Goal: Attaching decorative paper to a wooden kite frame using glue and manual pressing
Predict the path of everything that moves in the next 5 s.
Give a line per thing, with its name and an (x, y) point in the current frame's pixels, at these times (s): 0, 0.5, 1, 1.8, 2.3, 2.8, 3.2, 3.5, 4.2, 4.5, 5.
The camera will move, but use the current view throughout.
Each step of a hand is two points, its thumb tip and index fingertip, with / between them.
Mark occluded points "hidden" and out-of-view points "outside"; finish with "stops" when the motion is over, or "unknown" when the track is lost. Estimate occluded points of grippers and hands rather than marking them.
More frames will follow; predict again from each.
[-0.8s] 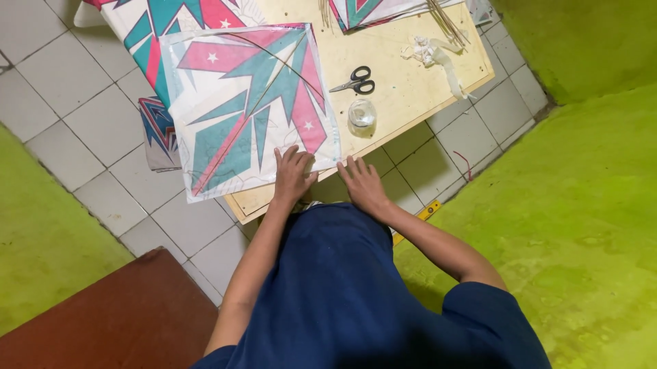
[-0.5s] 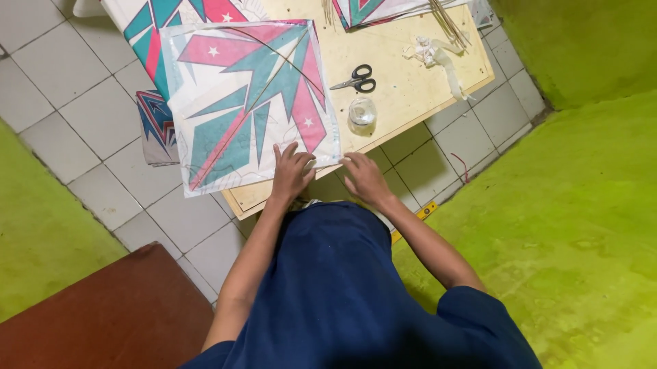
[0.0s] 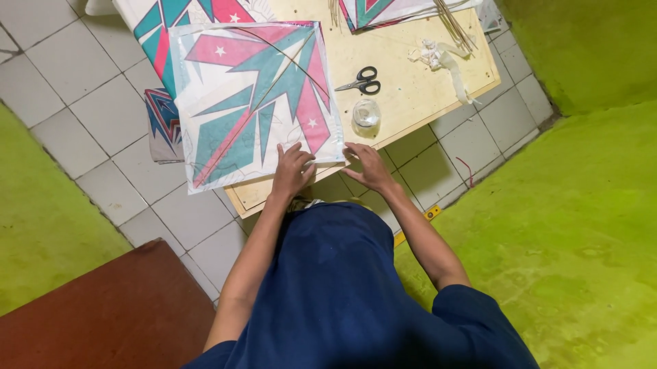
left hand: (313, 165)/(314, 160) (314, 164)/(312, 163) (312, 159)/(308, 159) (314, 159)/(307, 153) (298, 173)/(297, 173) (287, 182)/(287, 179) (283, 179)/(282, 181) (283, 180)/(282, 178) (276, 173)/(282, 168) (272, 171)/(272, 164) (270, 172)/(267, 161)
right hand: (341, 171)/(343, 142) (339, 166)/(339, 146) (339, 161)/(338, 152) (339, 154)/(335, 143) (341, 167)/(337, 161) (342, 162)/(341, 153) (341, 167)/(337, 166) (341, 165)/(339, 163) (335, 163)/(341, 157) (339, 157)/(346, 147) (342, 150)/(350, 144)

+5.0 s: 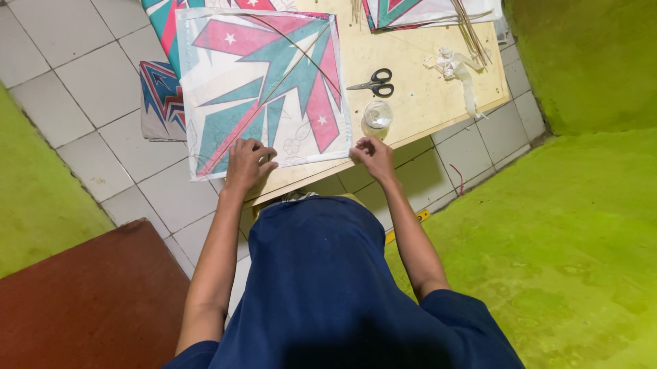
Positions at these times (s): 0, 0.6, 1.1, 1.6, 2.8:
white kite with pink and teal pattern: (264, 92) (265, 94) (250, 81) (266, 70) (266, 71)
left hand: (274, 166)/(273, 155) (273, 165)/(271, 155) (213, 157)/(204, 149) (254, 147)/(246, 136) (250, 178)/(249, 186)
right hand: (349, 151)/(357, 146) (346, 154)/(357, 141) (348, 139)/(351, 128) (329, 144)/(331, 128) (306, 155)/(312, 126)

